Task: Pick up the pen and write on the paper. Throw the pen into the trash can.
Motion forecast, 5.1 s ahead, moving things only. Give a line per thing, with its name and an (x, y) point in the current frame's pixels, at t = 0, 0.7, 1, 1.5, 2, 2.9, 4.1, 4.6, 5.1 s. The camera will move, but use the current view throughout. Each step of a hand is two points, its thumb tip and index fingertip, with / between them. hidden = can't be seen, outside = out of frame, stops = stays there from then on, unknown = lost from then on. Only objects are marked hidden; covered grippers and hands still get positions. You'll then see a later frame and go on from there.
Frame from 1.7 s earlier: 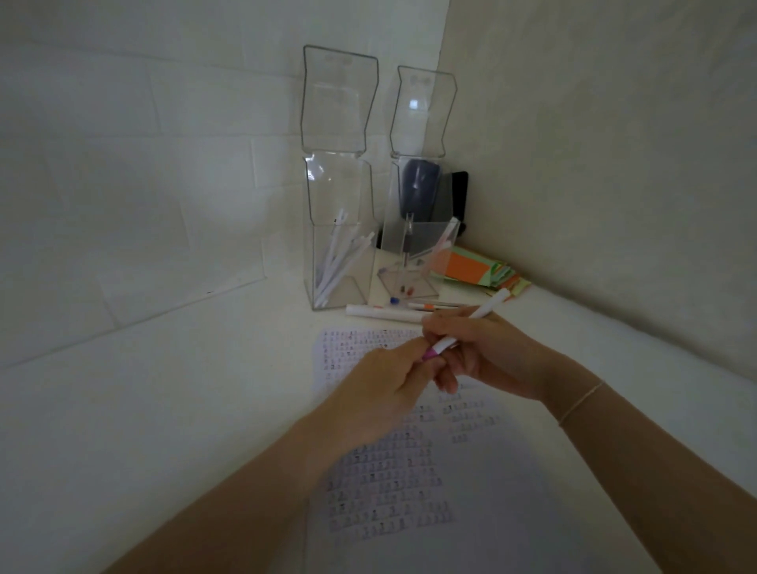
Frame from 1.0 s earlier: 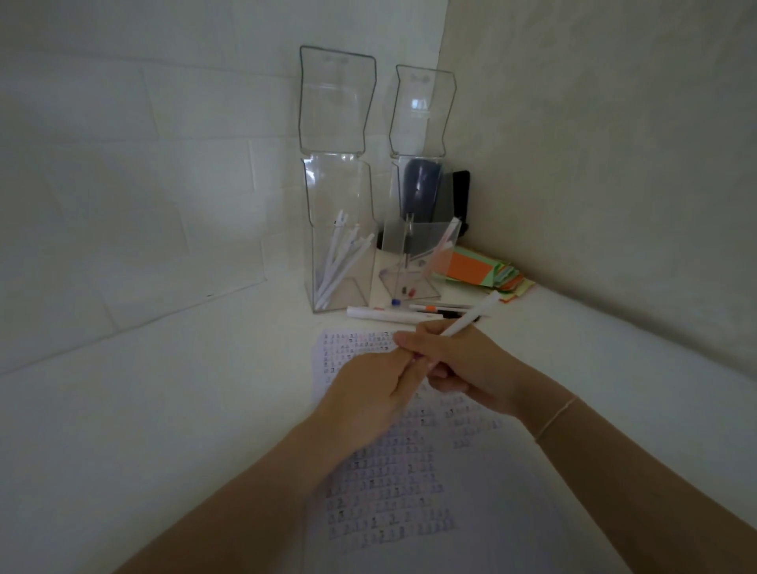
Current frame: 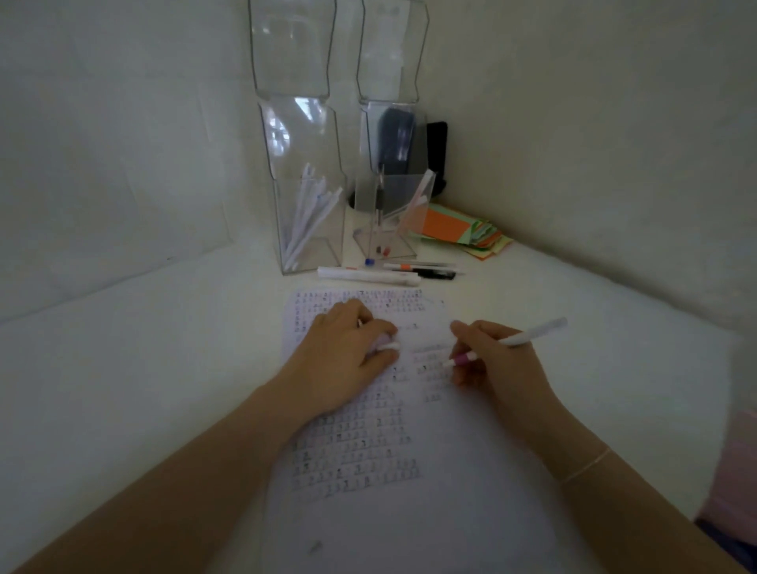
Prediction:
white pen with purple grip: (506, 342) (497, 353) (495, 354) (490, 351) (491, 345) (463, 346) outside hidden hidden
left hand: (402, 351)/(399, 325) (410, 366)/(387, 307) (411, 365)/(387, 307) (387, 340)/(379, 341) (406, 337)/(401, 334) (420, 315)/(411, 341) (711, 450)/(696, 439) (484, 299)/(500, 302) (358, 324)/(364, 321)
right hand: (447, 326)/(458, 352) (457, 349)/(476, 374) (455, 348)/(468, 373) (456, 347)/(480, 370) (475, 323)/(463, 333) (443, 322)/(435, 341) outside (615, 301)/(597, 292) (376, 291)/(363, 270)

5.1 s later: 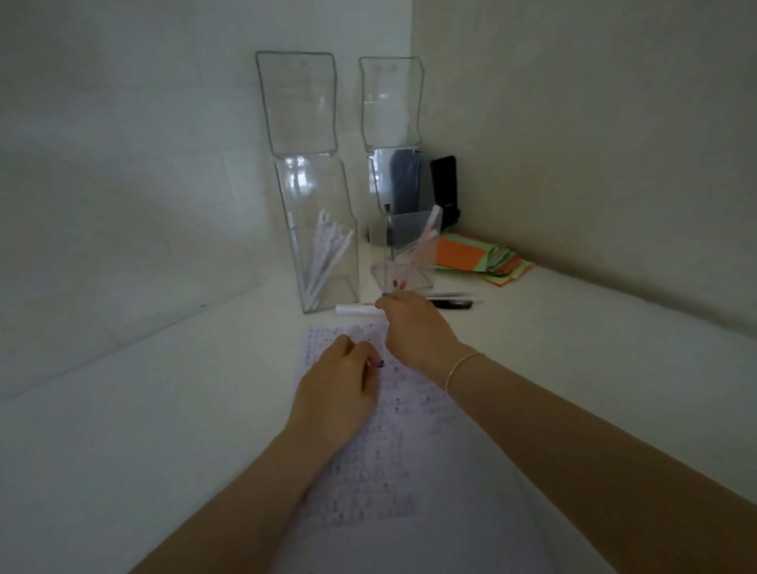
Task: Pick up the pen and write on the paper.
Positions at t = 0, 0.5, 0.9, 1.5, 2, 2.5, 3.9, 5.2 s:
thick white marker pen: (374, 310) (375, 310) (421, 302) (481, 323) (510, 373) (504, 374) (474, 381) (429, 382)
left hand: (373, 360)/(380, 356) (356, 339)/(341, 307) (399, 338)/(400, 312) (416, 359)/(397, 347) (427, 397)/(406, 374) (428, 397)/(406, 375) (430, 391)/(402, 381) (423, 388)/(392, 390)
right hand: (391, 325)/(379, 305) (378, 318)/(369, 303) (393, 296)/(397, 301) (421, 319)/(425, 331) (464, 375)/(482, 400) (463, 379)/(479, 400) (445, 366)/(455, 372) (423, 379)/(426, 379)

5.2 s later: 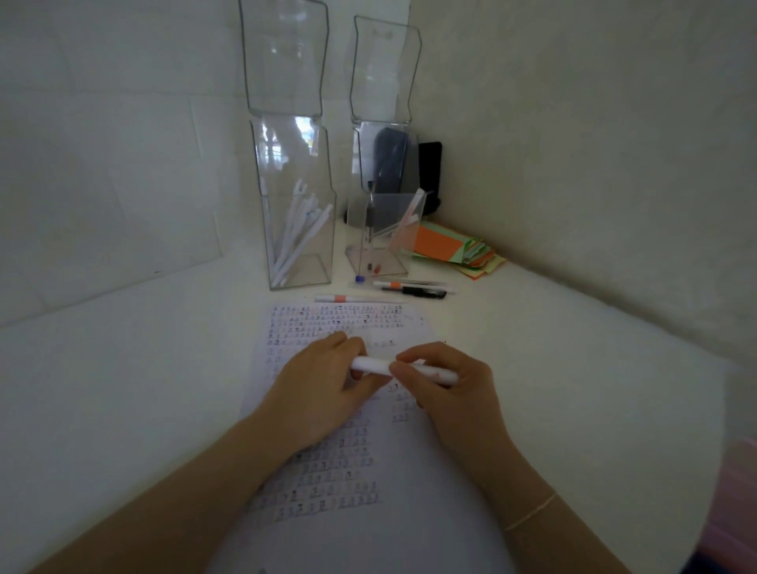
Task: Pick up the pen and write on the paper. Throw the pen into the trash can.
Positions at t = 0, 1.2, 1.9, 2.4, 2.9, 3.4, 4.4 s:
thick white marker pen: (400, 369) outside hidden hidden hidden hidden hidden
white pen with pink grip: (360, 301) (360, 301) (360, 301) (360, 301) (363, 288) (383, 296) (457, 279)
left hand: (392, 375)/(360, 376) (709, 468)/(681, 457) (529, 325)/(539, 323) (359, 346)/(349, 352) (345, 331)/(338, 326) (347, 319)/(348, 296) (406, 324)/(390, 354)
right hand: (394, 365)/(397, 366) outside (702, 345)/(684, 326) (368, 315)/(358, 294) (364, 288)/(353, 282) (363, 294)/(352, 293) (415, 267)/(407, 290)

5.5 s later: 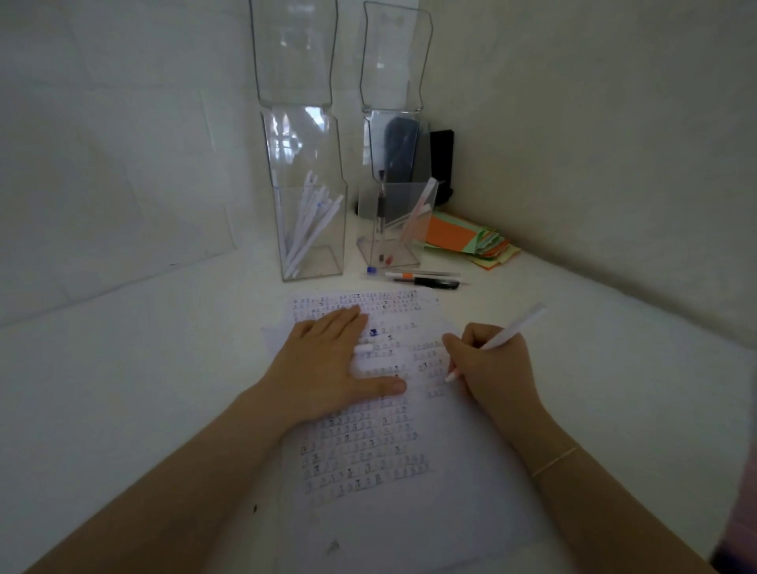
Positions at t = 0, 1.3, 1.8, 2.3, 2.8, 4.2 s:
white pen with pink grip: (498, 341) (483, 340) (479, 338) (435, 330) (440, 341) outside
left hand: (401, 384)/(368, 304) (383, 353)/(365, 341) (412, 340)/(405, 334) (411, 335)/(409, 334) (403, 321)/(396, 344) (741, 453)/(750, 450)
right hand: (447, 338)/(458, 364) (452, 339)/(479, 360) (459, 306)/(445, 329) (456, 302)/(425, 326) (424, 316)/(407, 342) outside

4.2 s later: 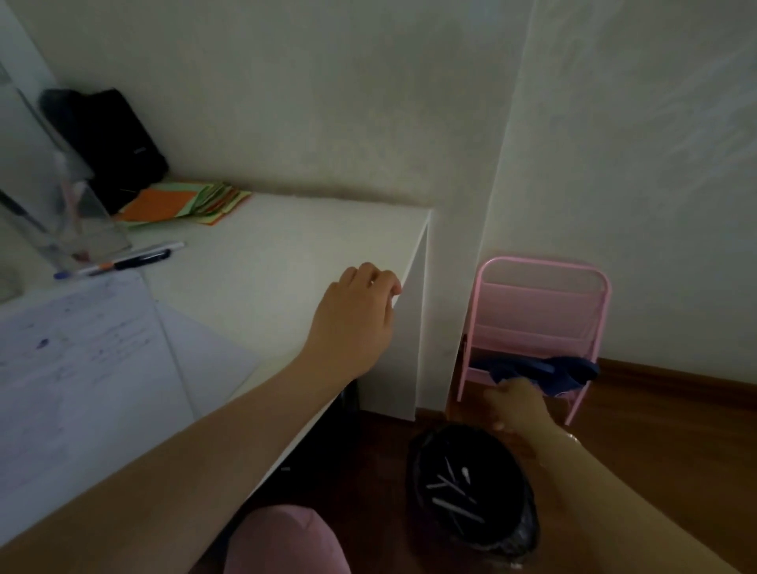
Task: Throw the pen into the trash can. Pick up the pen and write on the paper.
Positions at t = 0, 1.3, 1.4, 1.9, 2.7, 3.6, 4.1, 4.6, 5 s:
white pen with orange grip: (128, 259) (128, 259) (128, 259) (104, 274) (13, 266) (17, 256) (83, 178) (158, 300) (164, 301)
sheet of paper with writing: (80, 385) (80, 385) (80, 385) (80, 385) (80, 385) (80, 385) (15, 410) (34, 422) (34, 422)
left hand: (383, 297)/(393, 292) (42, 337)/(50, 335) (46, 339)/(50, 340) (43, 339)/(51, 336) (4, 316)/outside outside outside (94, 365)/(54, 368) (90, 369)/(65, 371)
right hand: (492, 400)/(492, 415) (108, 258)/(108, 254) (101, 262)/(98, 260) (93, 264)/(93, 269) outside outside (40, 171)/(11, 195) (125, 313)/(126, 331) (131, 318)/(142, 335)

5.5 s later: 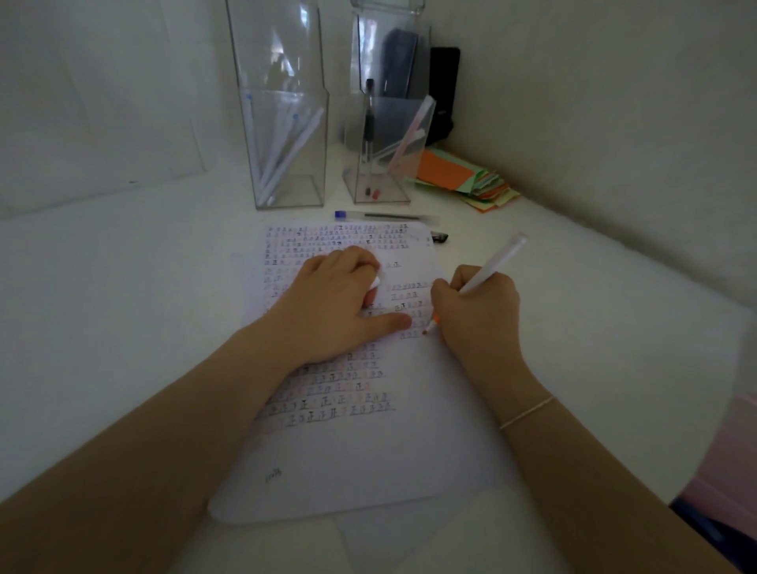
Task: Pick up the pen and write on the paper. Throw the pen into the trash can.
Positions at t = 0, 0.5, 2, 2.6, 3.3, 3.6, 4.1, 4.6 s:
white pen with orange grip: (475, 282) (474, 279) (439, 276) (417, 275) (695, 312) outside outside hidden
left hand: (408, 320)/(365, 306) (411, 319)/(368, 295) (384, 276)/(383, 306) (391, 245)/(383, 303) (579, 302)/(565, 313) (733, 406)/(726, 391) (725, 416)/(707, 399) (636, 298)/(660, 293)
right hand: (444, 282)/(459, 308) (444, 281)/(461, 306) (464, 238)/(443, 271) (414, 259)/(427, 273) (741, 268)/(734, 297) outside outside outside

